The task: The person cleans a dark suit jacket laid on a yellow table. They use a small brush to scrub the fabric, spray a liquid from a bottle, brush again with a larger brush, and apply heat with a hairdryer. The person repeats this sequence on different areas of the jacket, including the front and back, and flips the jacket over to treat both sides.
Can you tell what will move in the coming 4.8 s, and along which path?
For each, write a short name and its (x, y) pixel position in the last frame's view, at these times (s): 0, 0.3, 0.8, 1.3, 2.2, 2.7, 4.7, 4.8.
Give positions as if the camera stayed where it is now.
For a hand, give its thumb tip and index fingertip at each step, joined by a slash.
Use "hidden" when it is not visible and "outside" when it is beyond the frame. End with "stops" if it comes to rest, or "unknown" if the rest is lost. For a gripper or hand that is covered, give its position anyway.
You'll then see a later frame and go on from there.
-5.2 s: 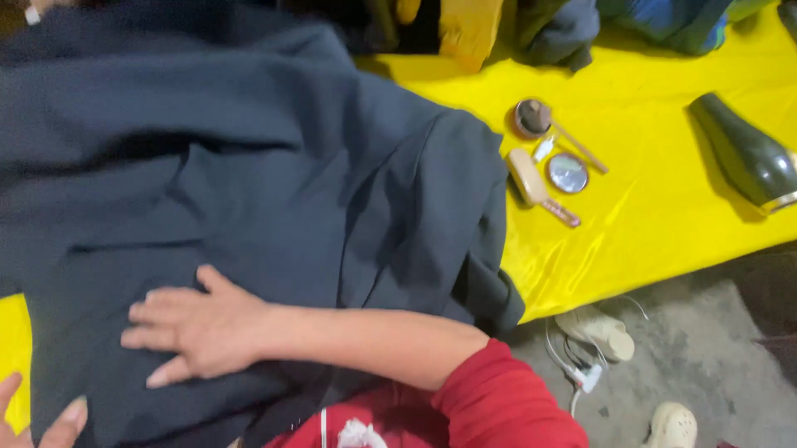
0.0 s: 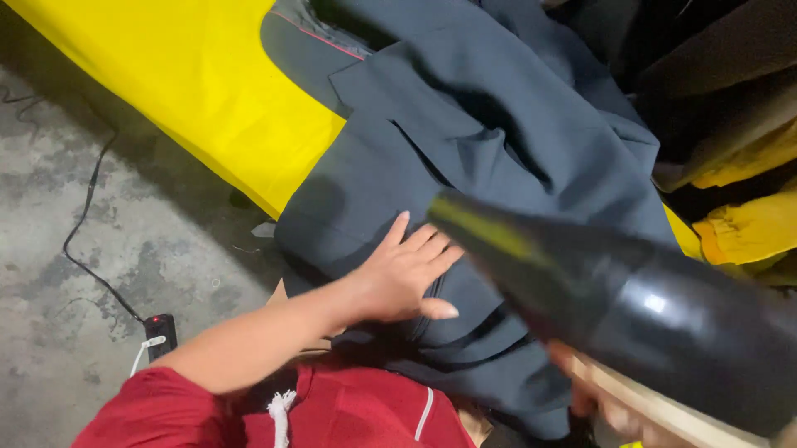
dark suit jacket: (479, 168) (464, 159) (481, 189) (490, 202) (486, 187) (495, 211) (500, 243) (491, 229)
black and gold hairdryer: (648, 311) (607, 261) (649, 328) (628, 312) (585, 279) (692, 357) hidden hidden
left hand: (452, 310)/(457, 246) (403, 202)/(405, 150) (400, 270)/(399, 206) (490, 313)/(500, 256) (323, 226)/(322, 158) (411, 292)/(433, 230) (321, 192)/(319, 146) (314, 190)/(317, 146)
right hand: (720, 395)/(709, 405) (582, 347)/(578, 373) (635, 358)/(606, 319) unknown

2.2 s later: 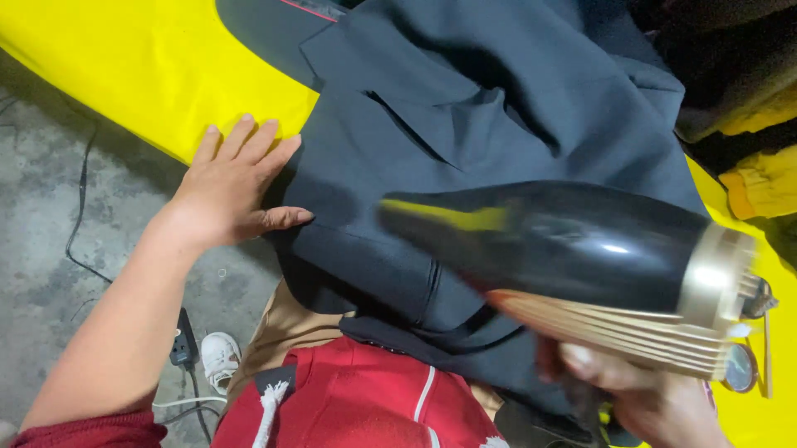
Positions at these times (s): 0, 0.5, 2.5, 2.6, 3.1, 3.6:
dark suit jacket: (479, 156) (491, 182) (501, 213) (490, 198) (500, 201) (491, 196)
black and gold hairdryer: (592, 261) (704, 327) hidden hidden hidden hidden
left hand: (304, 216)/(295, 141) (406, 277)/(424, 209) (299, 179)/(289, 128) (289, 178)/(286, 129) (276, 176)/(275, 131) (294, 189)/(291, 141)
right hand: (570, 350)/(543, 342) (656, 400)/(640, 385) unknown

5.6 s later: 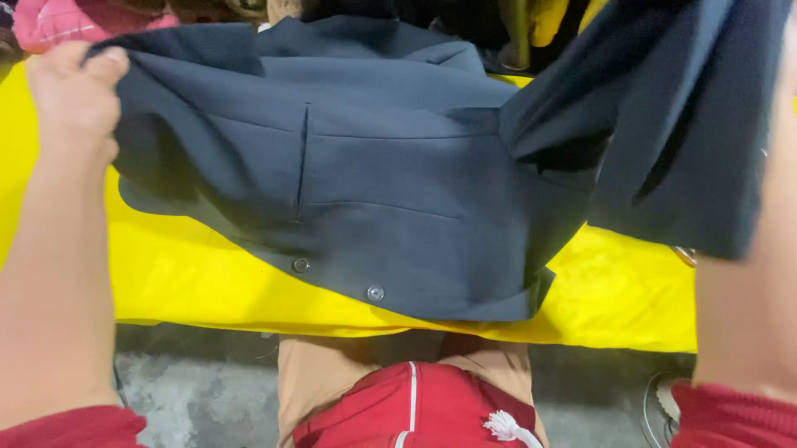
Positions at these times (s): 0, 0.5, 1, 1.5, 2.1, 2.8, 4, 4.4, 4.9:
dark suit jacket: (386, 168) (354, 180) (358, 170) (335, 151) (360, 140) (366, 150) (370, 155) (373, 148) (377, 133)
left hand: (123, 52)/(112, 68) (179, 117)/(179, 140) (386, 169)/(366, 117) (426, 97)/(419, 93) (494, 106)/(481, 50) (379, 116)/(371, 119) (244, 170)/(215, 143) (234, 229)/(204, 208) (270, 185)/(260, 137)
right hand: (719, 24)/(713, 9) (525, 89)/(529, 51) (536, 167)/(567, 139) (517, 174)/(532, 183) (593, 63)/(603, 81) (555, 205)/(550, 204) (455, 151)/(467, 111) (395, 291)/(376, 245) (337, 216)/(354, 204)

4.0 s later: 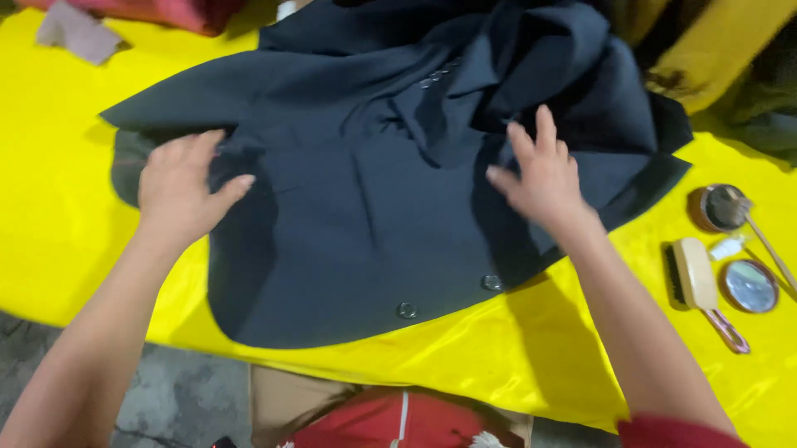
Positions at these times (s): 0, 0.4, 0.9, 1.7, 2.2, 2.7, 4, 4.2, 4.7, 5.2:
dark suit jacket: (392, 168) (398, 165) (407, 158) (416, 157) (407, 175) (396, 170) (398, 184) (396, 189) (399, 189) (387, 203)
left hand: (253, 177)/(223, 142) (236, 240)/(206, 210) (280, 219)/(274, 158) (329, 190)/(334, 154) (255, 198)/(262, 181) (201, 139)/(195, 146) (252, 283)/(212, 243) (234, 269)/(191, 239) (224, 255)/(202, 255) (204, 244)/(199, 246)
right hand: (488, 178)/(508, 135) (404, 328)/(389, 276) (352, 252)/(371, 231) (382, 361)/(333, 327) (380, 295)/(367, 250) (437, 245)/(447, 192) (447, 242)/(451, 194) (449, 240)/(452, 193) (299, 325)/(299, 264) (317, 311)/(318, 263)

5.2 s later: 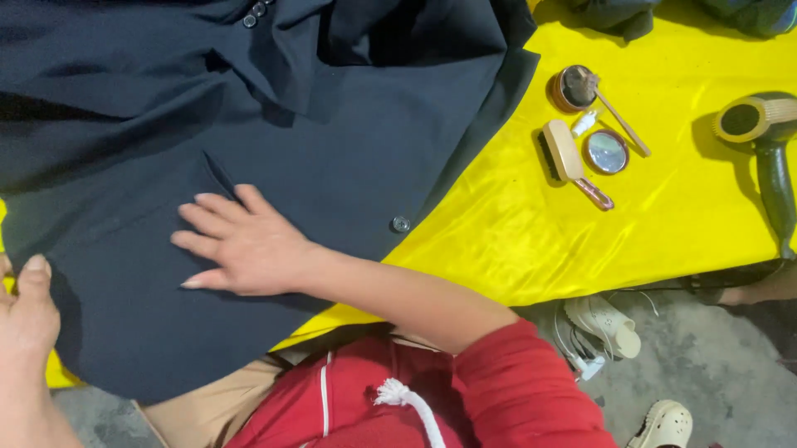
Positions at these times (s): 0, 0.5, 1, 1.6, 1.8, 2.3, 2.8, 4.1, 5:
dark suit jacket: (255, 156) (256, 177) (253, 147) (240, 131) (170, 149) stops
small thin wooden-handled brush: (608, 108) (608, 108) (608, 108) (587, 73) (574, 28) (193, 204) (247, 298) (328, 149) (218, 186)
left hand: (34, 259)/(30, 264) (32, 240)/(15, 248) (40, 243)/(26, 254) (37, 222)/outside (100, 207)/(78, 174) (195, 183)/(207, 149) (198, 184)/(212, 139) (294, 124)/(300, 92) (214, 82)/(235, 46)
right hand: (193, 288)/(178, 237) (313, 264)/(296, 233) (604, 88)/(607, 61) (594, 75)/(590, 61) (569, 49)/(565, 30) (227, 214)/(201, 208) (258, 280)/(254, 285) (342, 162)/(329, 151) (246, 173)/(229, 171)

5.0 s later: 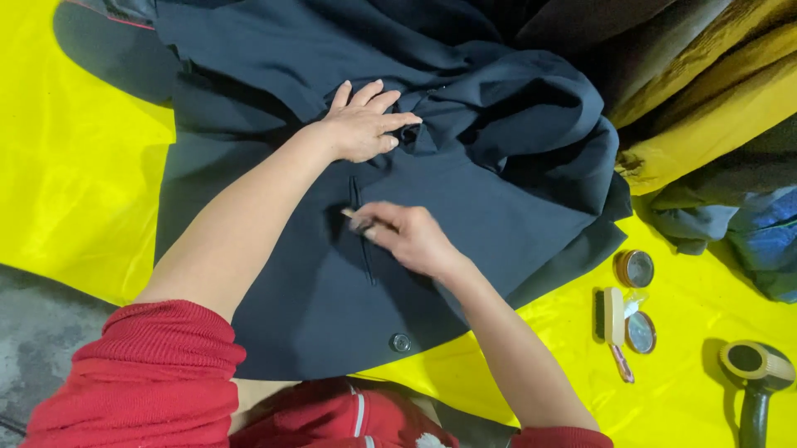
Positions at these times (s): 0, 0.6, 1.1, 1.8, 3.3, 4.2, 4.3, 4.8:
small thin wooden-handled brush: (364, 223) (413, 281) (464, 287) (334, 242) (406, 189) (439, 250) (432, 271) (684, 279)
left hand: (391, 138)/(417, 119) (379, 224)/(408, 171) (363, 230)/(385, 198) (184, 187)/(199, 162) (342, 338)/(350, 275) (372, 340)/(379, 281) (373, 340)/(380, 280) (409, 384)/(429, 322)
right hand: (380, 218)/(368, 211) (425, 288)/(415, 285) (451, 307)/(442, 298) (335, 258)/(323, 250) (409, 208)/(399, 196) (442, 264)/(437, 255) (436, 286)/(427, 279) (674, 282)/(677, 270)

